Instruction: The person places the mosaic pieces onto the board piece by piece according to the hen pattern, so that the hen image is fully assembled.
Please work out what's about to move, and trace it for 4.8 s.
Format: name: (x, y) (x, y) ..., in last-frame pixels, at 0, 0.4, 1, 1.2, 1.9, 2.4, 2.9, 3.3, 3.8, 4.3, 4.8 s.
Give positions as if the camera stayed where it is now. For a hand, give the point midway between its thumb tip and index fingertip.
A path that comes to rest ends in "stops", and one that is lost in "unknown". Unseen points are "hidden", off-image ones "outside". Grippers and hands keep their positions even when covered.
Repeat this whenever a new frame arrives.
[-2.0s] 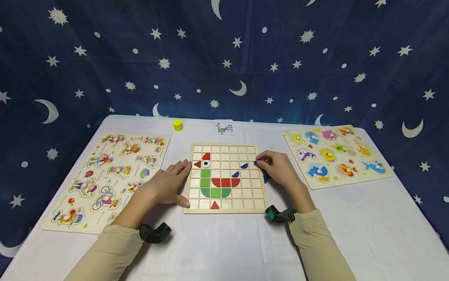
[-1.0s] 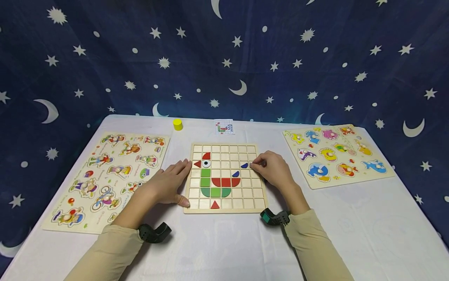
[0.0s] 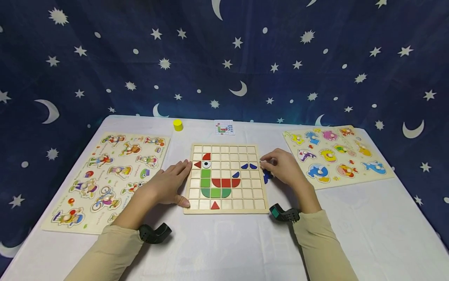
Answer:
blue half-oval mosaic piece: hidden (267, 166) (268, 167) (269, 167) (271, 164) (266, 162) (258, 167) (248, 172) (247, 175) stops
right hand: (263, 163) (272, 166) (271, 167) (271, 167) (271, 165) (266, 163) (258, 167) (252, 170) (248, 173) stops

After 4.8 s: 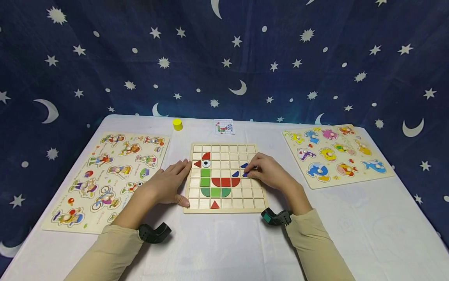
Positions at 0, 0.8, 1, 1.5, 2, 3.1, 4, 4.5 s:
blue half-oval mosaic piece: (266, 171) (266, 171) (266, 171) (265, 171) (265, 171) (265, 168) (254, 171) (253, 173)
right hand: (247, 175) (270, 169) (269, 171) (269, 173) (268, 175) (269, 173) (260, 175) (259, 178)

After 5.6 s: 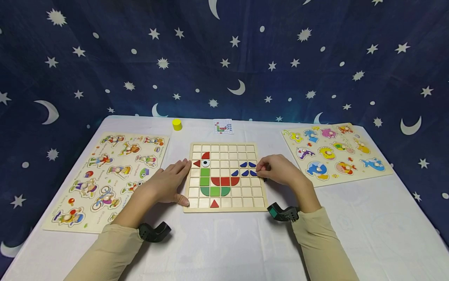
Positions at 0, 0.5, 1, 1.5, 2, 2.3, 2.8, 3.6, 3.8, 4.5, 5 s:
blue half-oval mosaic piece: hidden (269, 175) (269, 174) (268, 172) (268, 170) (264, 169) (249, 180) stops
right hand: (259, 175) (272, 175) (273, 177) (273, 174) (271, 172) (266, 171) (251, 183) (248, 185) (248, 185) (249, 184) (261, 175)

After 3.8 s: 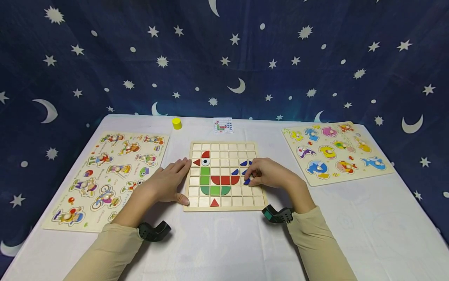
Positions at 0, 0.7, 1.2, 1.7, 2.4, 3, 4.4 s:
right hand: (248, 184) (249, 183) (261, 175) (276, 174) (280, 175) (275, 172) unknown

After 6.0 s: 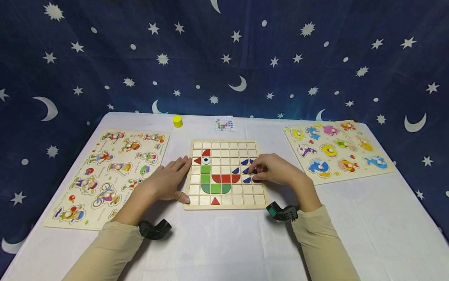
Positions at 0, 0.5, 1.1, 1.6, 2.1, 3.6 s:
blue half-oval mosaic piece: hidden (266, 175) (268, 173) (270, 174) (263, 177) (257, 189)
right hand: (254, 178) (268, 176) (269, 176) (272, 179) (268, 178) (259, 194)

